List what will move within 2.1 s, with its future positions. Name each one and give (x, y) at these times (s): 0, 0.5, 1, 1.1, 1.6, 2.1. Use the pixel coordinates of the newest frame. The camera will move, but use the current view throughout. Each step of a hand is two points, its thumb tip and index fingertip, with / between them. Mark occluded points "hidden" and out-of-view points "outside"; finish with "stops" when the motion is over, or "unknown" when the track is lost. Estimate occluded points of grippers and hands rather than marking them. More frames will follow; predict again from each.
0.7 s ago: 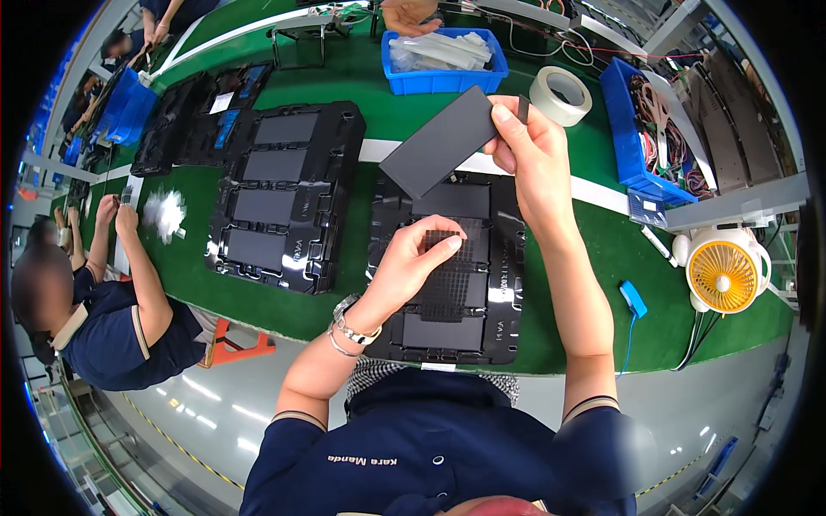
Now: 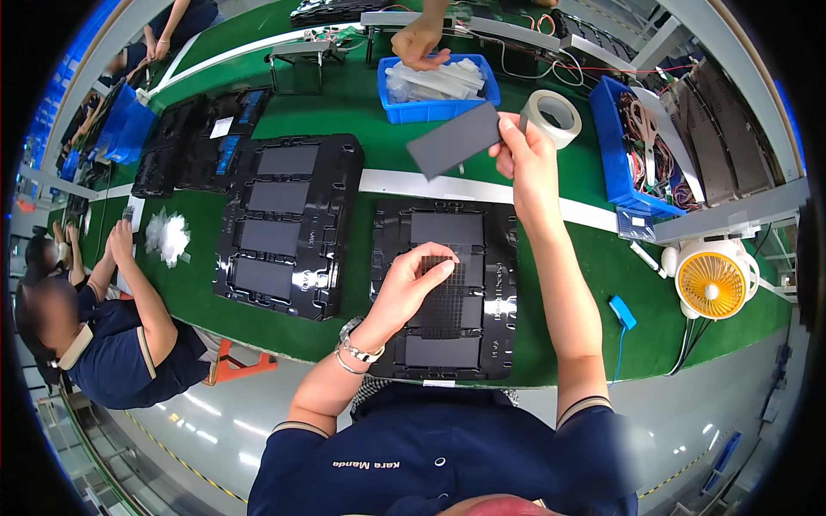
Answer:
dark gray rectangular panel: (456, 141) (464, 77) hidden hidden hidden hidden
clear sheet of small black adhesive pads: (443, 295) (441, 295) (432, 281) (432, 284) (439, 292) (448, 304)
left hand: (452, 266)/(456, 265) (451, 265)/(455, 259) (430, 255)/(436, 251) (431, 259)/(434, 256) (444, 268)/(446, 267) (461, 285)/(460, 280)
right hand: (505, 120)/(488, 118) (502, 81)/(494, 86) (516, 211)/(504, 222) (519, 227)/(508, 233) (498, 261)/(500, 262) (473, 282)/(479, 282)

